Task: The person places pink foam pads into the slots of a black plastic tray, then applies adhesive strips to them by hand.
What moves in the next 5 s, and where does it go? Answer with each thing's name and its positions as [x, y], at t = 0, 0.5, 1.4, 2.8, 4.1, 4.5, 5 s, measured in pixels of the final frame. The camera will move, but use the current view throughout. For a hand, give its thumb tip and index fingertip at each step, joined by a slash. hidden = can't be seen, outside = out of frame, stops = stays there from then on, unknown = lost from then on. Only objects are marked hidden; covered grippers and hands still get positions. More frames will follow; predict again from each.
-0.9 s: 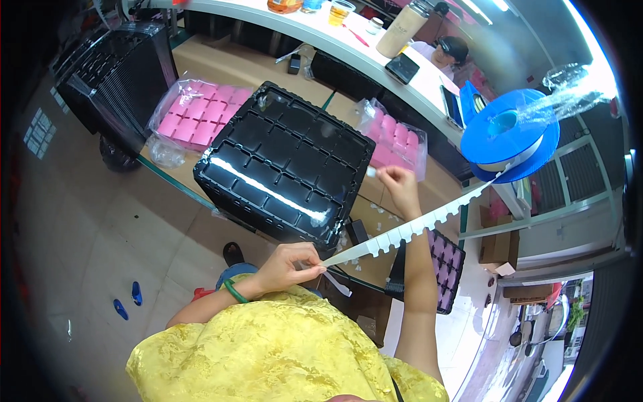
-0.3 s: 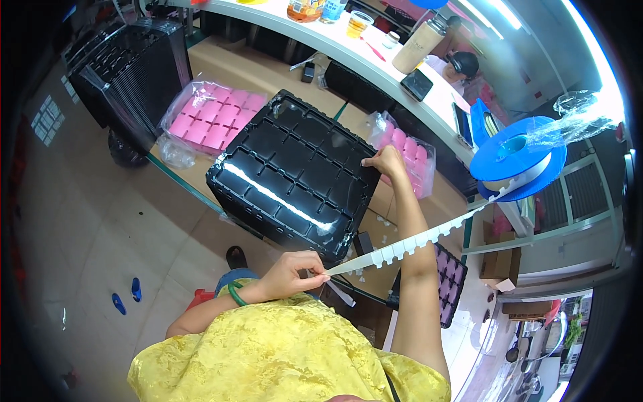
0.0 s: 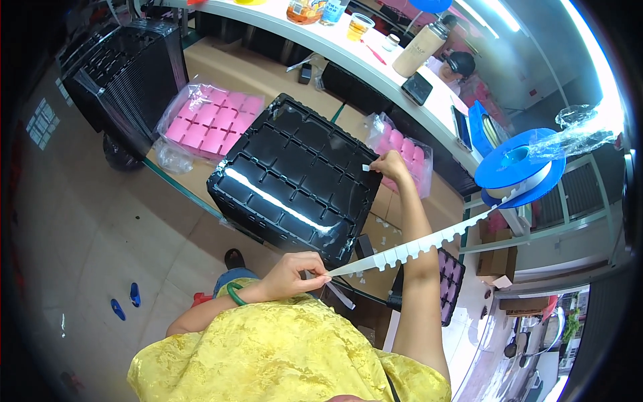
long white adhesive backing strip: [417, 247] [415, 244] [414, 245] [387, 223] [372, 227] [378, 230] [380, 235]
small white adhesive piece: [366, 168] [362, 167] [372, 169] [325, 149] [288, 119] [289, 116] [305, 126]
left hand: [327, 280]/[325, 278] [326, 280]/[323, 277] [332, 290]/[328, 289] [290, 261]/[288, 259] [279, 248]/[276, 247] [283, 257]/[279, 256] [285, 265]/[282, 264]
right hand: [367, 170]/[377, 167] [369, 167]/[373, 168] [378, 169]/[379, 171] [336, 151]/[339, 150] [292, 119]/[294, 117] [292, 113]/[294, 112] [310, 126]/[313, 127]

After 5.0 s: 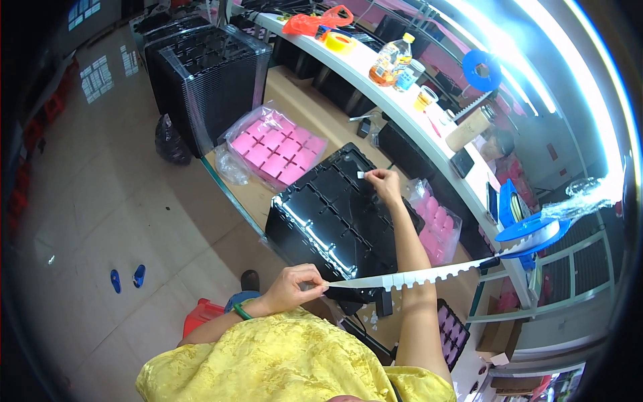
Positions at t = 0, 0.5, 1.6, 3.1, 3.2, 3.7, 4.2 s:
long white adhesive backing strip: [412, 277] [419, 274] [411, 264] [418, 266] [418, 267] [413, 291] [421, 265]
small white adhesive piece: [361, 175] [363, 177] [346, 164] hidden hidden hidden hidden
small white adhesive piece: hidden hidden hidden hidden hidden [383, 302] [399, 287]
left hand: [324, 288]/[321, 287] [330, 286]/[326, 285] [325, 263]/[324, 262] [327, 271]/[325, 269] [328, 273]/[326, 272] [333, 279]/[332, 280] [330, 275]/[327, 277]
right hand: [365, 176]/[367, 178] [368, 178]/[370, 179] [353, 163]/[356, 163] [388, 313]/[388, 310] [388, 310]/[388, 307] [383, 306]/[387, 307] [398, 294]/[397, 292]

